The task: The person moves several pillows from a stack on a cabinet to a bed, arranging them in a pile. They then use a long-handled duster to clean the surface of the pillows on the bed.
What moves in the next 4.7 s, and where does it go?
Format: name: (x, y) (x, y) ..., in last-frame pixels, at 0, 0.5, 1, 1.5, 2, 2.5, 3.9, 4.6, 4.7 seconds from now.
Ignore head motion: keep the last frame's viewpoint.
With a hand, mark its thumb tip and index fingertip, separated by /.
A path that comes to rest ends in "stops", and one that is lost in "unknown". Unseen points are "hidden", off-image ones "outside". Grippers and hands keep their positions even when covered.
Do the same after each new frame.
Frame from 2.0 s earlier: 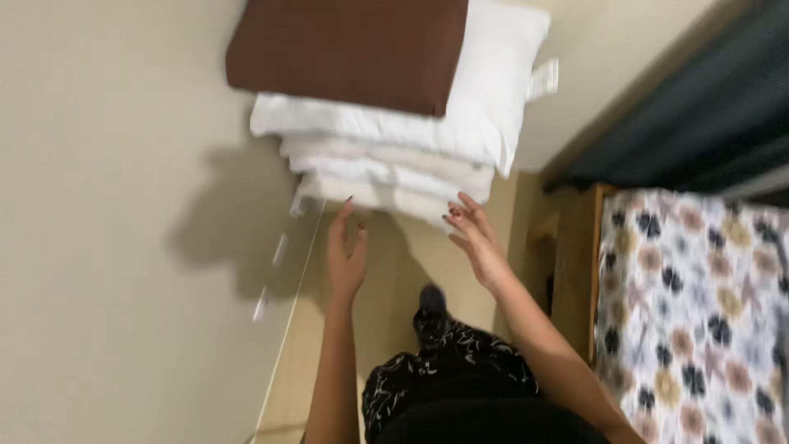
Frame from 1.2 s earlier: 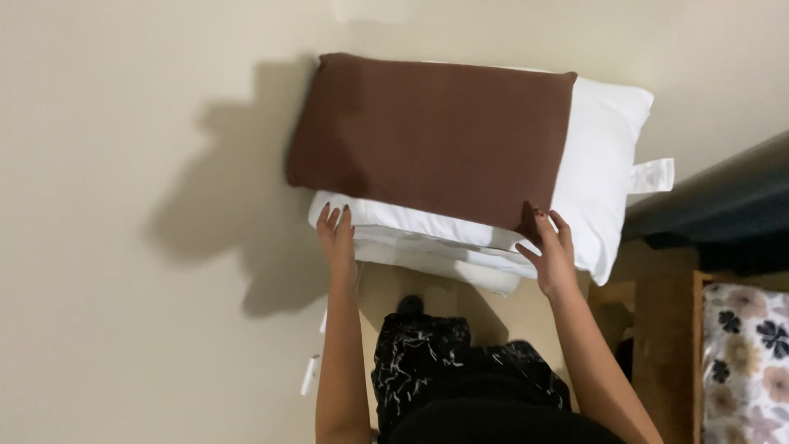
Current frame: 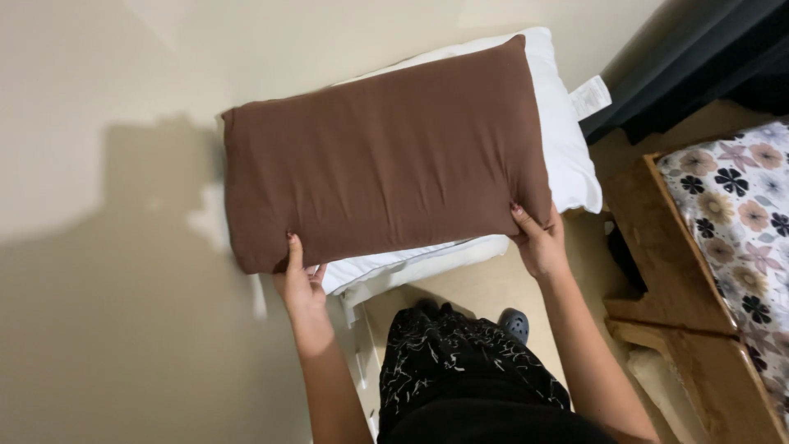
brown pillow: (388, 163) (403, 144) (570, 130) outside outside outside outside stops
left hand: (293, 238)/(287, 236) (291, 226)/(300, 218) (432, 186)/(406, 165) (726, 224)/(694, 191) outside outside outside outside outside
right hand: (518, 207)/(525, 182) (550, 217)/(568, 179) (712, 286)/(742, 254) outside outside outside outside outside outside

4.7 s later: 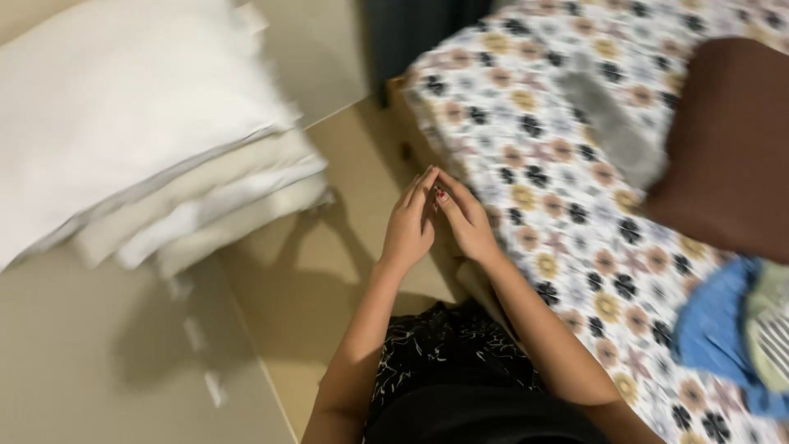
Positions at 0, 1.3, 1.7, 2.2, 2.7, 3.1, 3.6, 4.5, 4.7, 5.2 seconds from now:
large white pillow with tag: (123, 111) (123, 111) (123, 111) (126, 115) (121, 116) (99, 116) (94, 102) (370, 204) (403, 229) (505, 236)
left hand: (429, 212)/(434, 169) (52, 199)/(29, 179) (51, 141)/(30, 123) outside outside outside outside (212, 26)/(227, 60) (297, 43)/(299, 78) (461, 55)/(452, 81)
right hand: (443, 199)/(438, 174) (111, 145)/(116, 114) (207, 81)/(224, 60) (188, 72)/(225, 57) (197, 65)/(227, 66) (217, 64)/(243, 73) (261, 124)/(261, 143) (466, 400)/(439, 389) (486, 439)/(454, 423) outside/(529, 427)

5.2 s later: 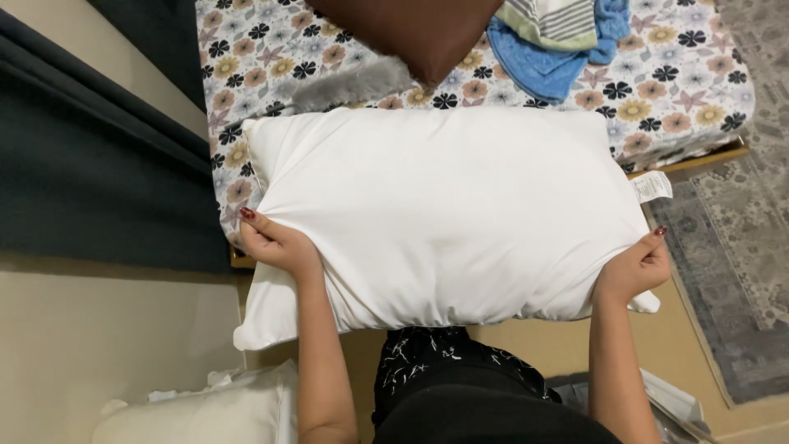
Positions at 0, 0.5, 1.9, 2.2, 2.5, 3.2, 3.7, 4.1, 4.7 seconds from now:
large white pillow with tag: (441, 220) (391, 84) (387, 96) stops
cream pillow: (185, 419) (185, 419) (185, 419) (185, 419) (185, 419) (185, 419) (185, 419) outside outside
left hand: (251, 215)/(272, 230) (186, 53)/(206, 62) (390, 261)/(345, 258) (381, 393)/(337, 414) outside outside outside outside outside
right hand: (663, 230)/(635, 257) (589, 54)/(568, 79) (399, 258)/(364, 229) (387, 396)/(344, 373) outside outside outside/(216, 422) outside/(232, 403) outside

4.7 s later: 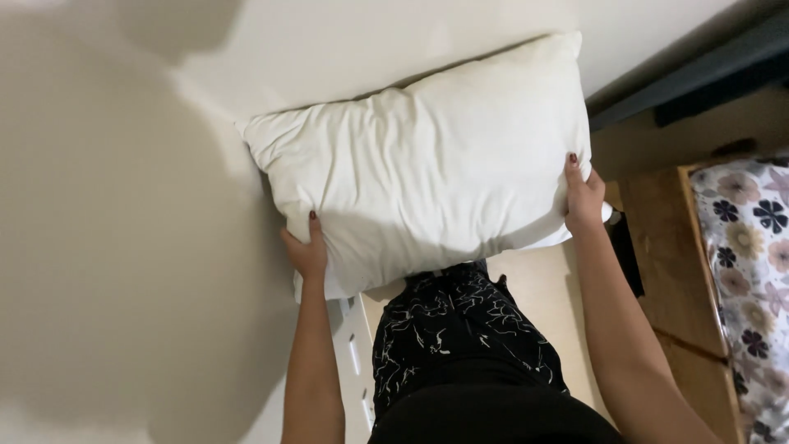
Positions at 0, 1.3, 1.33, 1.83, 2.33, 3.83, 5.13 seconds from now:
cream pillow: (429, 170) (775, 385) (776, 383) outside outside outside outside
left hand: (316, 215)/(291, 223) (629, 247)/(606, 225) (628, 246)/(605, 225) (651, 250)/(633, 228) outside unknown
right hand: (571, 158)/(565, 160) outside outside outside outside outside outside

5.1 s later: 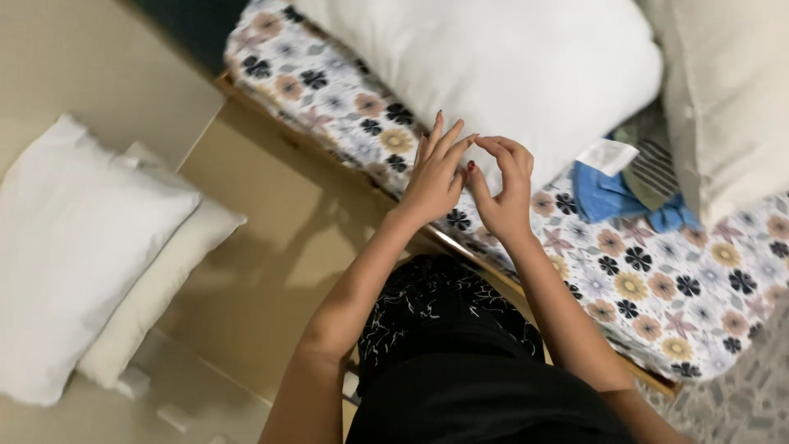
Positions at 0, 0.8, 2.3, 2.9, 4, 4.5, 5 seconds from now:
white pillow with gray piping: (80, 253) (80, 253) (80, 253) (80, 253) (115, 241) (195, 229) (233, 252)
left hand: (463, 170)/(471, 139) (193, 323)/(158, 304) outside (37, 346)/(27, 367) (4, 361)/(24, 358) (49, 350)/(69, 346) (46, 335)/(96, 334)
right hand: (475, 171)/(479, 144) (149, 343)/(130, 316) (20, 289)/(35, 288) (78, 266)/(100, 269) (105, 274)/(130, 270) outside (34, 377)/(31, 371)

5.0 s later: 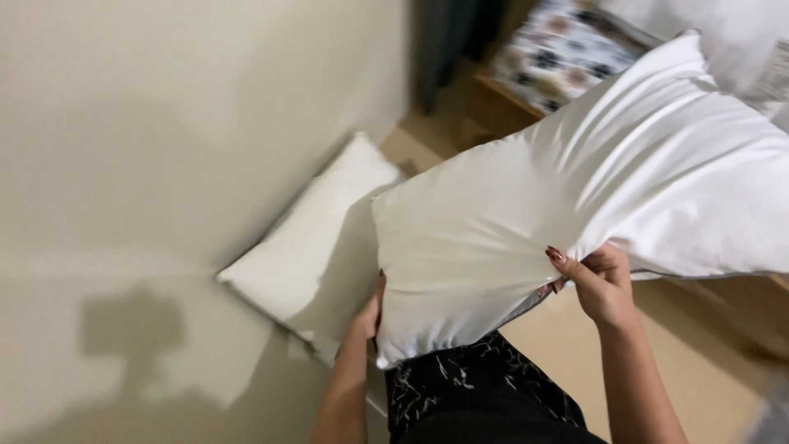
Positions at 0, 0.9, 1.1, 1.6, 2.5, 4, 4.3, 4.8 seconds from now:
white pillow with gray piping: (567, 203) outside outside outside outside outside outside outside
left hand: (381, 274)/(386, 286) (616, 214)/(603, 223) (661, 165)/(643, 178) outside/(723, 1) outside outside outside (641, 133)/(637, 103)
right hand: (559, 260)/(554, 254) outside outside outside outside outside outside (670, 130)/(670, 86)

